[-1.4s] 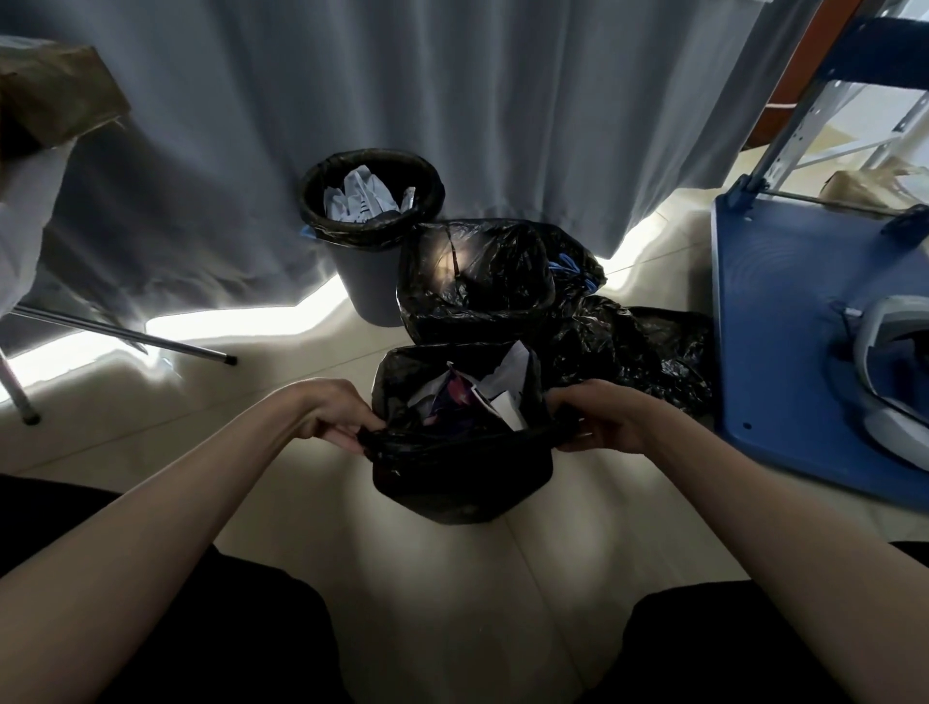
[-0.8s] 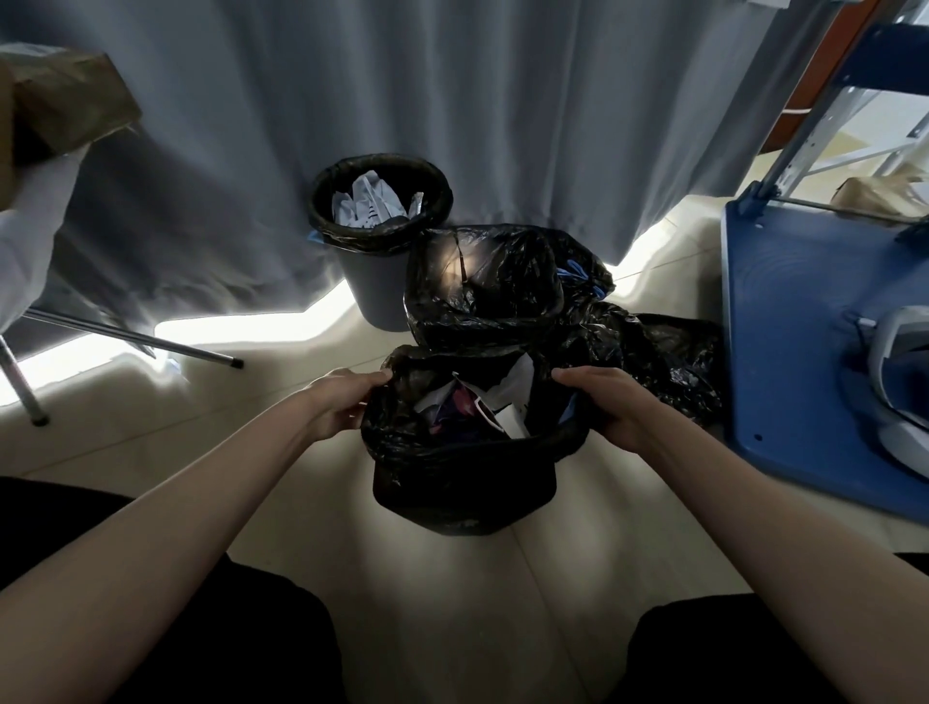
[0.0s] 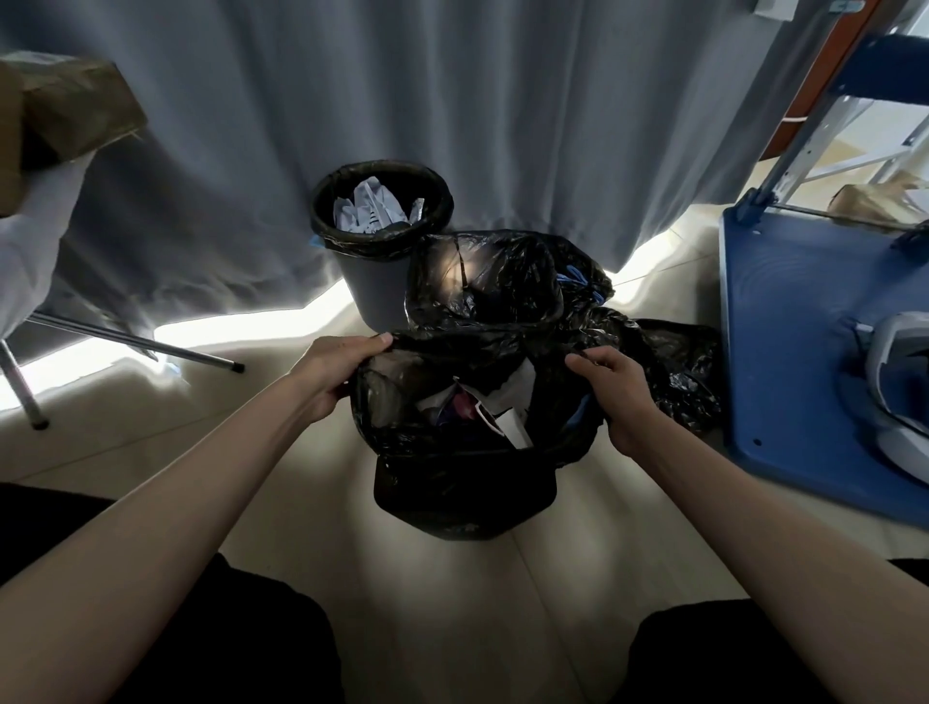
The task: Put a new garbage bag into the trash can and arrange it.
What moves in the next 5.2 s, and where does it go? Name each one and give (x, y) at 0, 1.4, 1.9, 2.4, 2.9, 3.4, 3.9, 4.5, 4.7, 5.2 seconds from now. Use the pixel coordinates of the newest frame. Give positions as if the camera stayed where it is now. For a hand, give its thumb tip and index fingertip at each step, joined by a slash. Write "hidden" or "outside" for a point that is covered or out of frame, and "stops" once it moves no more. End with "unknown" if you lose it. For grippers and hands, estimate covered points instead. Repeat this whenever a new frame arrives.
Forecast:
black garbage bag with blue drawstrings: (473, 404) (464, 396) (458, 391) (463, 391) (460, 396) (457, 395) (458, 395) (462, 394) (459, 393) (467, 408)
left hand: (395, 339)/(395, 348) (351, 349)/(339, 323) (379, 320)/(361, 318) (378, 304)/(377, 300) (395, 297)/(395, 297) (397, 298)/(395, 293) (401, 259)/(402, 255) (396, 237)/(402, 240) (391, 236)/(374, 233) (551, 375)/(538, 345)
right hand: (566, 358)/(573, 362) (572, 427)/(569, 387) (555, 410)/(555, 406) (561, 289)/(554, 293) (557, 313)/(554, 302) (564, 283)/(555, 285) (570, 288)/(560, 280) (560, 284)/(543, 282) (561, 279)/(550, 268) (568, 275)/(559, 262)

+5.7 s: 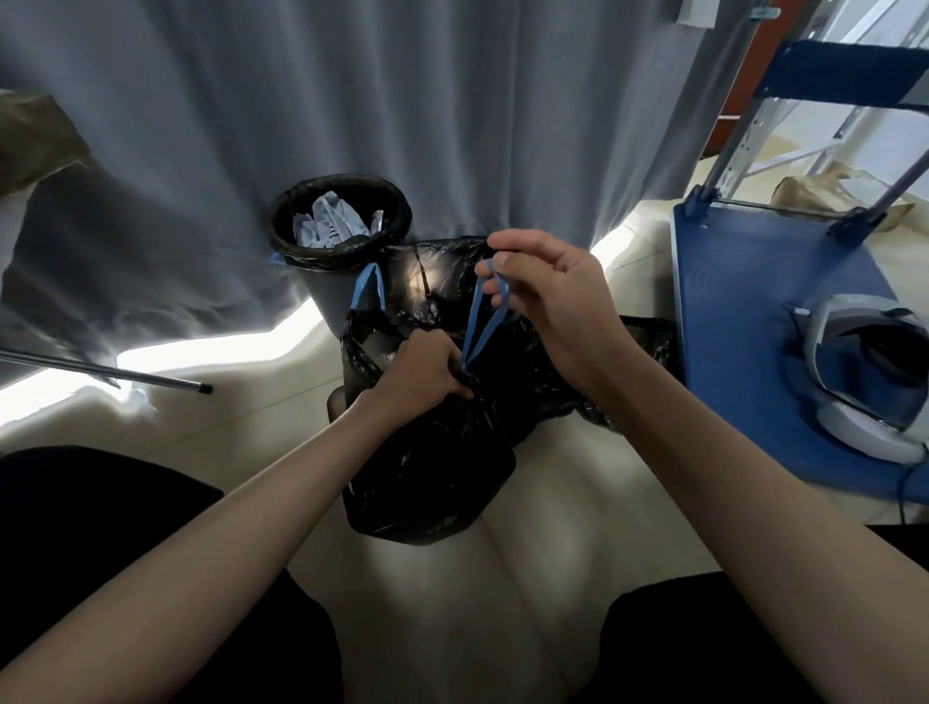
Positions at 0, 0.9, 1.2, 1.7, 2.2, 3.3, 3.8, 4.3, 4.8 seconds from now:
black garbage bag with blue drawstrings: (433, 424) (414, 394) (409, 398) (418, 411) (420, 426) (424, 423) stops
left hand: (472, 396)/(467, 381) (359, 279)/(347, 288) (369, 289)/(370, 289) (377, 360)/(364, 365) (358, 385)/(360, 396) (449, 343)/(445, 345) (381, 318)/(380, 326) (396, 326)/(395, 323) (433, 334)/(431, 322)
right hand: (500, 266)/(489, 251) (431, 302)/(406, 311) (372, 308)/(371, 312) (399, 298)/(399, 304) (446, 279)/(440, 283) (480, 258)/(463, 278) (487, 359)/(462, 342) (453, 358)/(441, 355) (456, 323)/(457, 313)

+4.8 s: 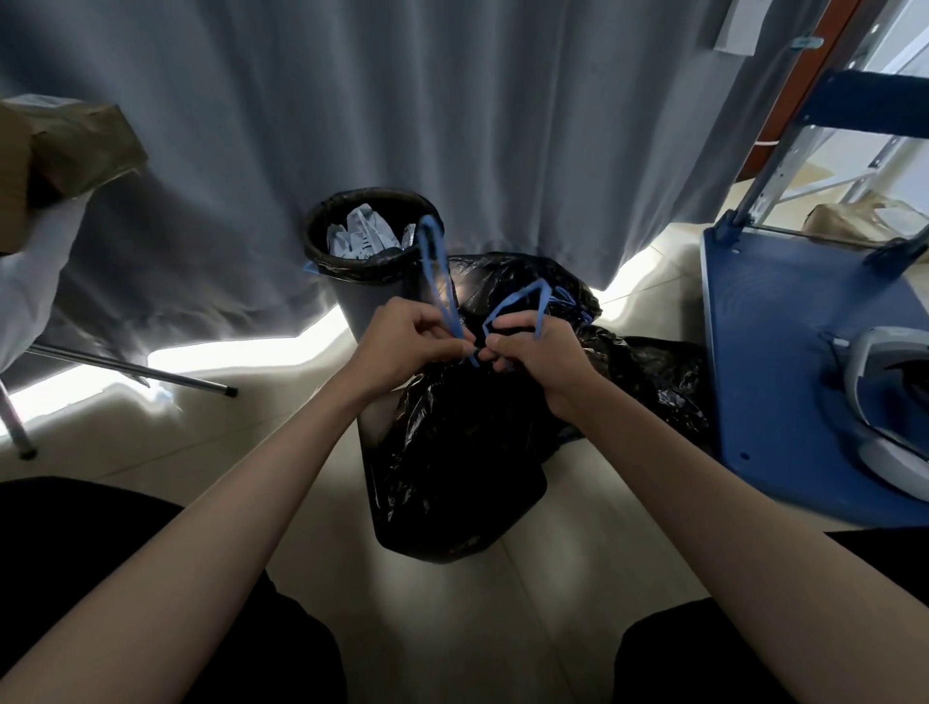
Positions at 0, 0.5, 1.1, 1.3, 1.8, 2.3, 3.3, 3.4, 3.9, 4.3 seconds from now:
left hand: (472, 350)/(470, 339) (488, 353)/(481, 339) (450, 317)/(439, 323) (445, 327)/(433, 339) (433, 339)/(415, 353) (487, 371)/(485, 352) (492, 350)/(495, 340) (494, 352)/(493, 348) (501, 356)/(504, 337) (490, 350)/(490, 359)
right hand: (493, 340)/(494, 331) (472, 370)/(464, 368) (483, 331)/(473, 336) (495, 315)/(477, 322) (522, 325)/(526, 327) (503, 323)/(497, 328) (493, 334)/(491, 337) (496, 336)/(487, 337) (504, 343)/(505, 341) (495, 325)/(511, 316)

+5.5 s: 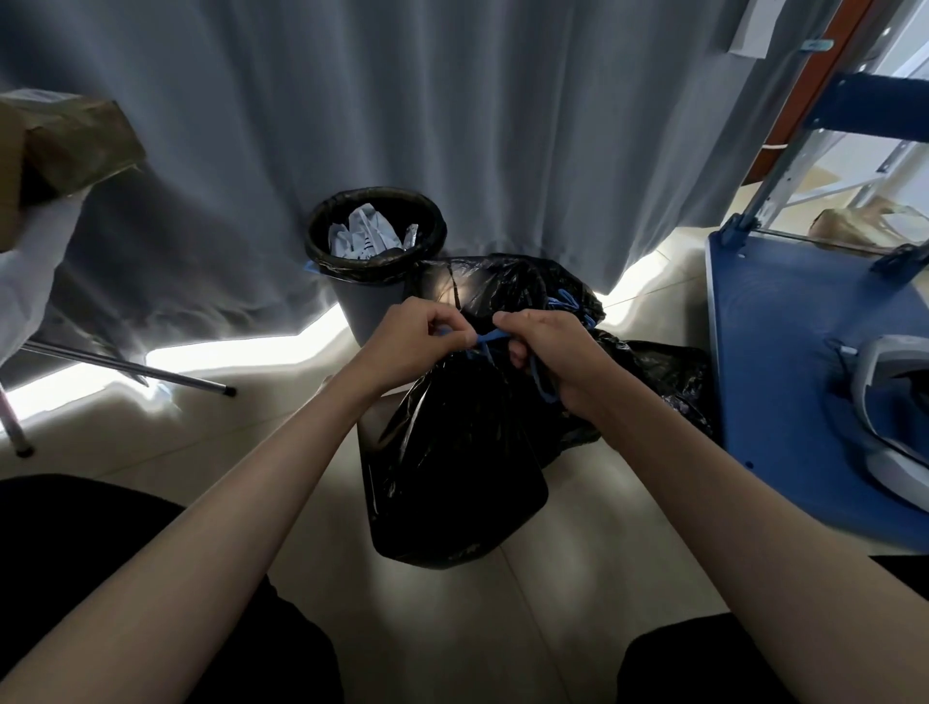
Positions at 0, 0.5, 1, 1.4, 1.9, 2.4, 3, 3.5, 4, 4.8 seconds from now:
left hand: (472, 335)/(474, 342) (448, 346)/(454, 341) (419, 371)/(420, 365) (426, 338)/(400, 392) (458, 367)/(448, 377) (455, 328)/(463, 333) (477, 384)/(466, 358) (467, 349)/(462, 334) (480, 346)/(487, 341) (493, 378)/(481, 356)
right hand: (494, 317)/(513, 340) (508, 349)/(513, 374) (520, 382)/(527, 405) (508, 386)/(517, 384) (498, 411)/(507, 430) (501, 397)/(511, 427) (503, 330)/(481, 357) (496, 358)/(479, 349) (488, 346)/(483, 356) (490, 345)/(487, 349)

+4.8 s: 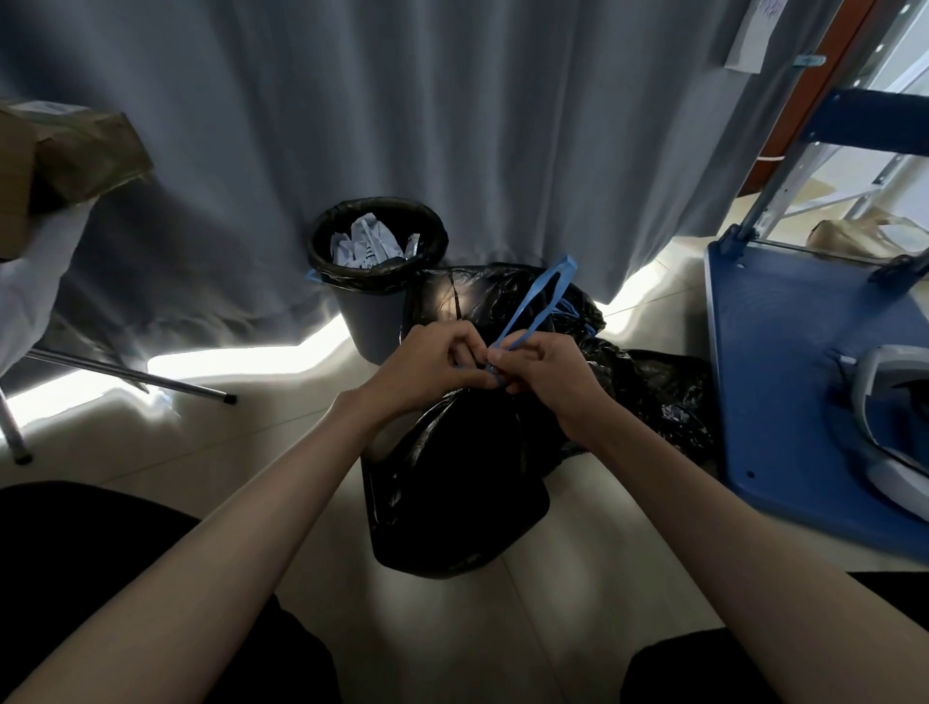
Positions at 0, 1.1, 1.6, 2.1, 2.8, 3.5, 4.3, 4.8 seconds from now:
left hand: (495, 387)/(482, 365) (490, 367)/(479, 376) (507, 373)/(488, 364) (512, 368)/(505, 360) (477, 370)/(470, 370) (474, 360)/(485, 369) (480, 349)/(478, 367) (492, 365)/(491, 367)
right hand: (492, 354)/(489, 358) (489, 348)/(485, 350) (502, 346)/(497, 363) (506, 358)/(505, 361) (472, 389)/(490, 379) (487, 370)/(494, 372) (489, 370)/(498, 375) (498, 365)/(494, 371)

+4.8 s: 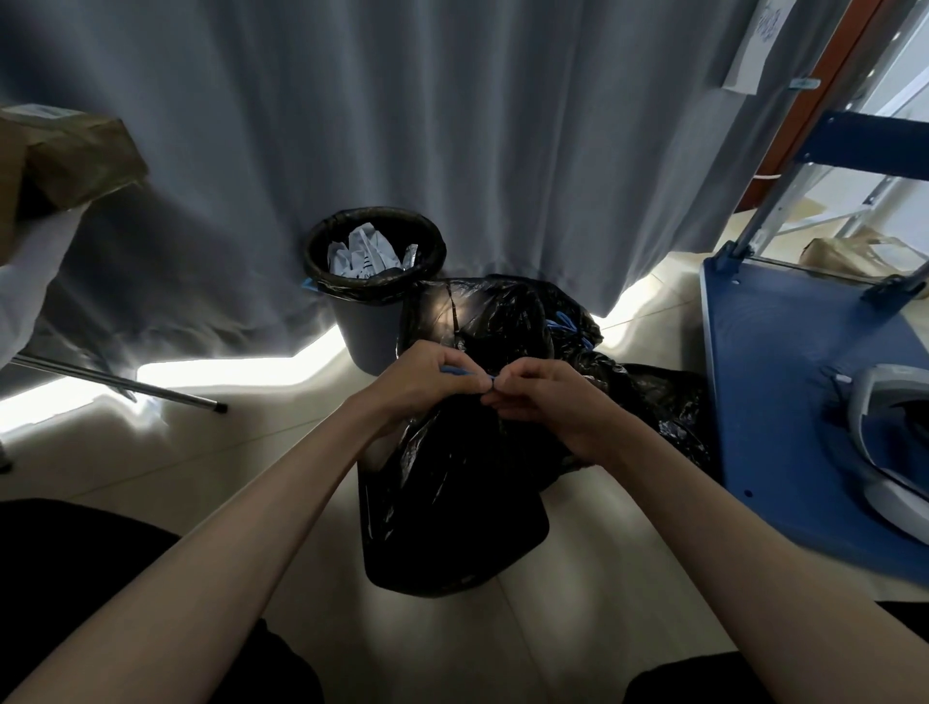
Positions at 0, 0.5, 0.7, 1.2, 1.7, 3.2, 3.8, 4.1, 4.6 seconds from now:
left hand: (491, 381)/(489, 383) (483, 381)/(480, 385) (476, 379)/(483, 388) (478, 377)/(487, 385) (468, 371)/(469, 377) (472, 418)/(457, 403) (472, 427)/(460, 408) (478, 419)/(456, 408) (450, 386)/(439, 379)
right hand: (496, 381)/(492, 387) (484, 394)/(484, 389) (481, 392)/(482, 393) (480, 390)/(483, 380) (487, 376)/(489, 387) (477, 400)/(492, 402) (489, 444)/(476, 406) (496, 438)/(479, 419) (491, 414)/(491, 404)

